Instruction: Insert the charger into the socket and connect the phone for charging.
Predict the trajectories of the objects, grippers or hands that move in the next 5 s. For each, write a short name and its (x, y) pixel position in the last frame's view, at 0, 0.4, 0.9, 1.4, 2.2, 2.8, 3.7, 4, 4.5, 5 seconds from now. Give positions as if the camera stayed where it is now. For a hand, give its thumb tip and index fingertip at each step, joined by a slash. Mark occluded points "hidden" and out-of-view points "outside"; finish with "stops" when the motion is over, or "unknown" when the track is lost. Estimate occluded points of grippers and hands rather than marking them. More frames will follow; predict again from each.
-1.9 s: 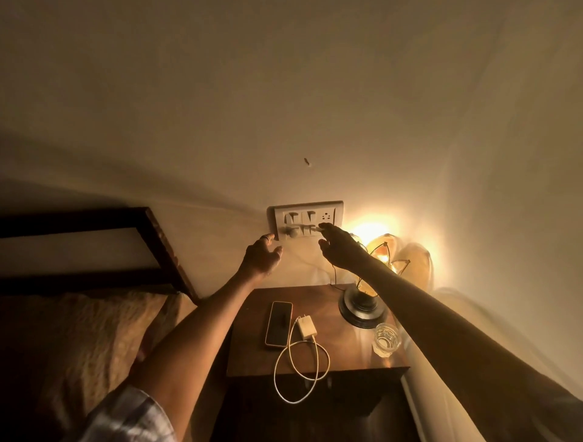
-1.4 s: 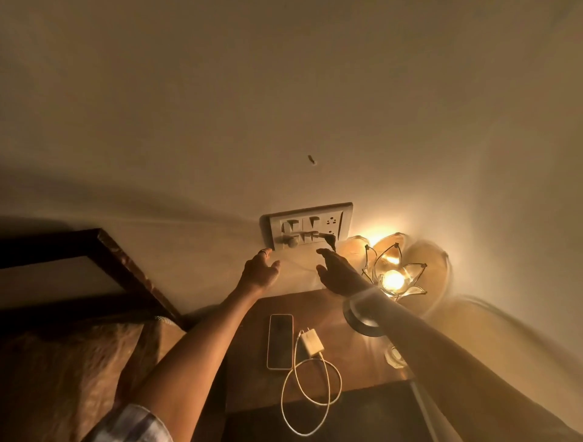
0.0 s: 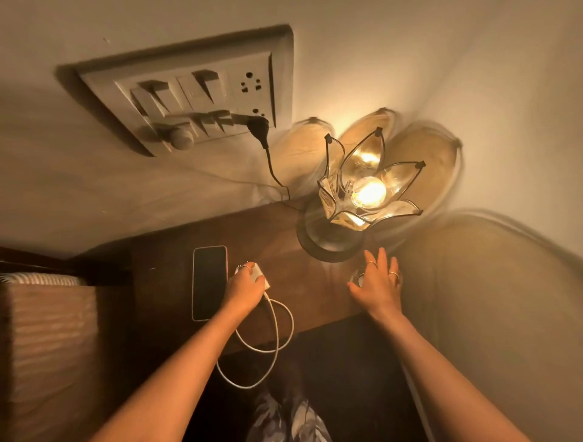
clear drinking glass: (362, 279) (362, 280) (297, 278) (176, 257) (144, 256) stops
white charger adapter: (259, 276) (259, 276) (259, 276) (259, 276) hidden hidden (250, 276) (251, 275) (254, 253) (262, 141)
white charging cable: (260, 342) (260, 342) (260, 342) (260, 342) (260, 342) (260, 342) (260, 342) (260, 342) (241, 327) (240, 282)
left hand: (259, 275)/(253, 263) (258, 283)/(252, 272) (200, 288)/(195, 281) (137, 286)/(133, 279) (131, 286)/(126, 277) (138, 291)/(133, 279) (209, 293)/(198, 271) (211, 292)/(201, 270) (203, 264)/(196, 244) (202, 211)/(192, 190)
right hand: (349, 282)/(368, 250) (355, 296)/(371, 259) (285, 296)/(293, 252) (175, 273)/(163, 233) (144, 273)/(130, 239) (145, 281)/(130, 230) (241, 290)/(255, 258) (244, 288)/(257, 263) (236, 271)/(259, 227) (233, 157)/(269, 111)

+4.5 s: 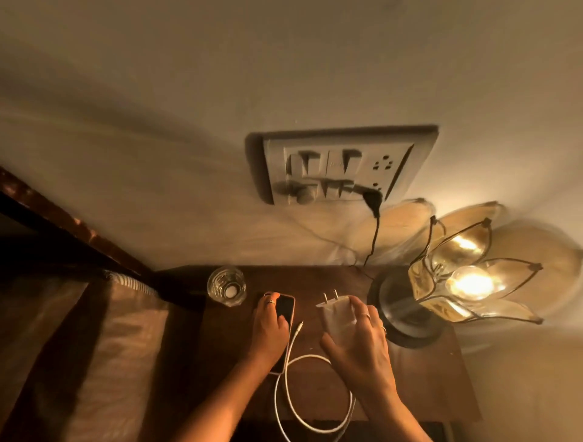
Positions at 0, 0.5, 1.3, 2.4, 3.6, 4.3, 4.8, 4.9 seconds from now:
smartphone with black screen: (282, 328) (282, 328) (282, 328) (282, 328) (282, 328) (275, 347) (264, 395) (260, 395)
white charger adapter: (338, 316) (383, 213) (382, 190) (384, 181) (385, 188) stops
white charging cable: (312, 394) (346, 346) (336, 333) (314, 333) (318, 330) (332, 340) (318, 347) (319, 354)
left hand: (280, 313)/(275, 290) (296, 262)/(290, 241) (296, 266)/(290, 246) (275, 286)/(272, 270) (284, 346)/(255, 320) (295, 356)/(255, 340) (279, 373)/(272, 402) (274, 369)/(268, 401)
right hand: (322, 331)/(349, 291) (355, 224)/(395, 192) (357, 197)/(390, 178) (360, 182)/(401, 167) (293, 330)/(292, 329) (345, 362)/(334, 368) (317, 403)/(304, 395) (309, 411)/(299, 403)

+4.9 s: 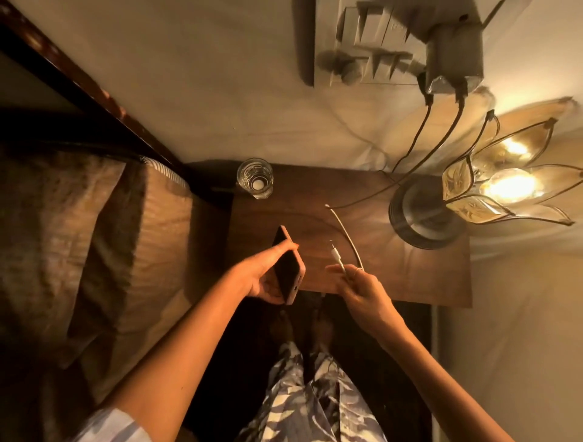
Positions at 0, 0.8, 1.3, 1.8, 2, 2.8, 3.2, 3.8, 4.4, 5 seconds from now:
smartphone with black screen: (289, 264) (293, 250) (294, 245) (290, 236) (292, 236) (295, 232) (300, 228) stops
white charging cable: (346, 234) (353, 248) (354, 250) (353, 246) (355, 243) (361, 243) stops
left hand: (302, 246)/(294, 271) (306, 228)/(302, 254) (313, 230)/(300, 248) (309, 227)/(290, 237) (313, 234)/(288, 235) (313, 235)/(275, 223) (314, 236)/(279, 220) (319, 230)/(281, 217) (290, 209)/(267, 191) (252, 193)/(236, 183)
right hand: (333, 276)/(324, 271) (312, 274)/(313, 287) (311, 275)/(314, 288) (303, 271)/(305, 281) (309, 268)/(308, 257) (345, 147)/(344, 118) (371, 100)/(379, 66) (367, 129)/(374, 100) (381, 65)/(401, 43) (415, 43)/(408, 24)

